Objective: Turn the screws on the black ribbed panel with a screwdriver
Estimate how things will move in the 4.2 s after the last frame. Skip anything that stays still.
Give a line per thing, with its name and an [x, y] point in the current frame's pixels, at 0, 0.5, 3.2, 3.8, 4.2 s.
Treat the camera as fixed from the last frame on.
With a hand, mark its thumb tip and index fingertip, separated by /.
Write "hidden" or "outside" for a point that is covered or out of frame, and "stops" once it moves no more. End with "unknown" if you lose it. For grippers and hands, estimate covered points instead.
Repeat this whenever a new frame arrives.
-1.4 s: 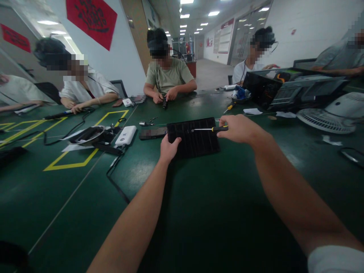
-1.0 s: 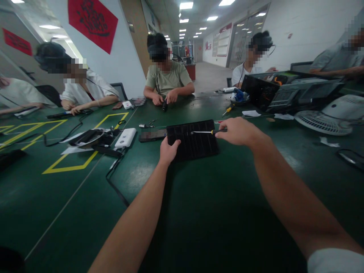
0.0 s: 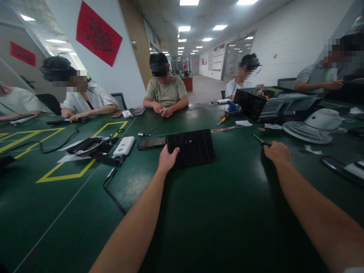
black ribbed panel: [191, 149] [199, 148] hidden [274, 134] [227, 142]
small silver screw: [191, 141] [200, 140] hidden hidden hidden
left hand: [178, 148]/[175, 145] [185, 152]/[183, 150] [197, 159]/[195, 162] [198, 159]/[196, 161] [188, 148]/[187, 149]
right hand: [265, 146]/[267, 146] [215, 159]/[217, 147] unknown

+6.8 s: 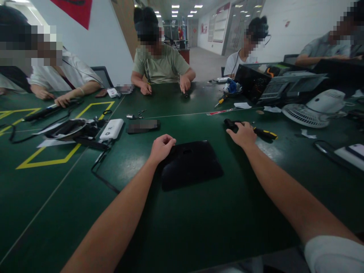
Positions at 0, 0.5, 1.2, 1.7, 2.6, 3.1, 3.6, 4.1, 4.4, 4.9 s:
small black plastic bracket: [231, 125] [225, 130] [228, 126] [203, 135] [188, 149] [189, 148] hidden hidden hidden [190, 144]
left hand: [175, 140]/[174, 143] [175, 140]/[173, 143] [175, 140]/[174, 144] [176, 140]/[174, 144] [176, 140]/[174, 144] [176, 140]/[174, 143] [173, 128]/[172, 131] [200, 151]/[194, 143] [195, 149]/[190, 148] [191, 146]/[188, 145]
right hand: [228, 130]/[234, 125] [218, 134]/[227, 129] [225, 127]/[225, 121] [201, 142]/[197, 131] [191, 153]/[182, 148] [197, 145]/[193, 131] [243, 126]/[244, 122] [239, 120]/[248, 122] [238, 124]/[248, 125] [232, 128]/[227, 126]

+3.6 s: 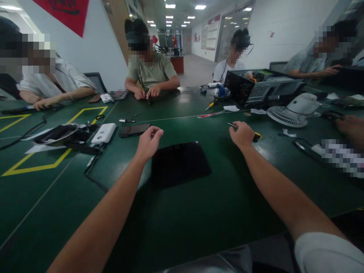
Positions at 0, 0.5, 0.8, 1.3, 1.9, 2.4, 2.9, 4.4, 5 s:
black ribbed panel: [180, 163] [180, 163] [180, 163] [183, 161] [199, 146] [186, 139] [173, 149] [180, 142] [179, 143]
small black plastic bracket: hidden hidden hidden [180, 145] [175, 137] [173, 138] hidden hidden hidden
left hand: [163, 131]/[162, 134] [189, 152]/[183, 145] [185, 150]/[180, 149] [181, 147]/[179, 146] [180, 134]/[178, 141] [171, 131]/[174, 136] [150, 129]/[166, 144] [167, 141]/[164, 139] [168, 141]/[165, 139]
right hand: [231, 128]/[231, 124] [228, 122]/[237, 124] [227, 126]/[237, 127] [220, 130]/[216, 127] [191, 150]/[186, 139] [189, 144]/[185, 126] [186, 148]/[175, 138] [200, 125]/[200, 126] [176, 135]/[181, 135]

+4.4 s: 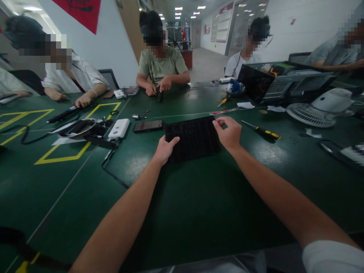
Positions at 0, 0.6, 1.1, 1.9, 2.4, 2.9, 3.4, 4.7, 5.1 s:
black ribbed panel: [192, 139] [191, 140] [192, 140] [193, 139] [191, 139] [189, 132] stops
yellow and black screwdriver: [261, 130] [261, 130] [261, 130] [261, 130] [261, 130] [254, 124] [231, 106] [211, 118] [210, 119]
small silver screw: hidden [194, 130] [192, 130] [193, 131] [191, 131] [189, 124] stops
left hand: [181, 137]/[177, 135] [181, 137]/[177, 135] [181, 137]/[178, 135] [181, 137]/[178, 134] [181, 139]/[177, 135] [180, 134]/[174, 127] [179, 132]/[175, 127] stops
right hand: [215, 122]/[214, 122] [191, 131]/[196, 132] [191, 133]/[191, 131] [193, 130]/[195, 130] [254, 128]/[264, 123] [252, 126]/[252, 124] [233, 113]/[231, 109] [217, 120]/[210, 118] [216, 120]/[210, 119]

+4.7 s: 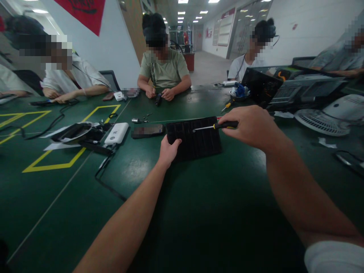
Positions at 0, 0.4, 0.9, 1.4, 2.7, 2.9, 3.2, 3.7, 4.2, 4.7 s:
yellow and black screwdriver: [218, 126] [216, 130] [217, 132] [218, 133] [215, 134] [215, 137] [218, 137] stops

